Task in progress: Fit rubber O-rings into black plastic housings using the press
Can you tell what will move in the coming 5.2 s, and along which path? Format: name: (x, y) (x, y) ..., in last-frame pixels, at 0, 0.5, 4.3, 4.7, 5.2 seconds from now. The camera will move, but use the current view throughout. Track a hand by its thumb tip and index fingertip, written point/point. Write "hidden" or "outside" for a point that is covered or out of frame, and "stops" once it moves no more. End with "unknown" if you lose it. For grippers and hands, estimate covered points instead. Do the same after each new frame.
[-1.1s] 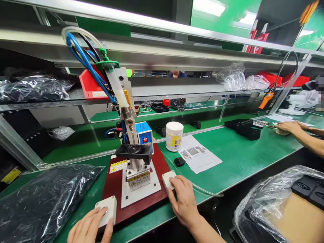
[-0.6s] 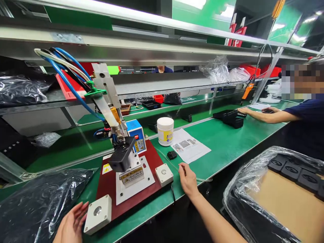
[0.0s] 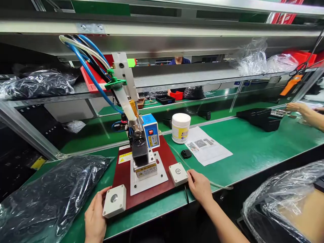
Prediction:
black plastic housing: hidden hidden (197, 234) (146, 219) (135, 142)
right hand: (188, 172)/(187, 176) (188, 173)/(187, 176) outside/(213, 208) (162, 240)/(161, 205) (144, 147)/(144, 140)

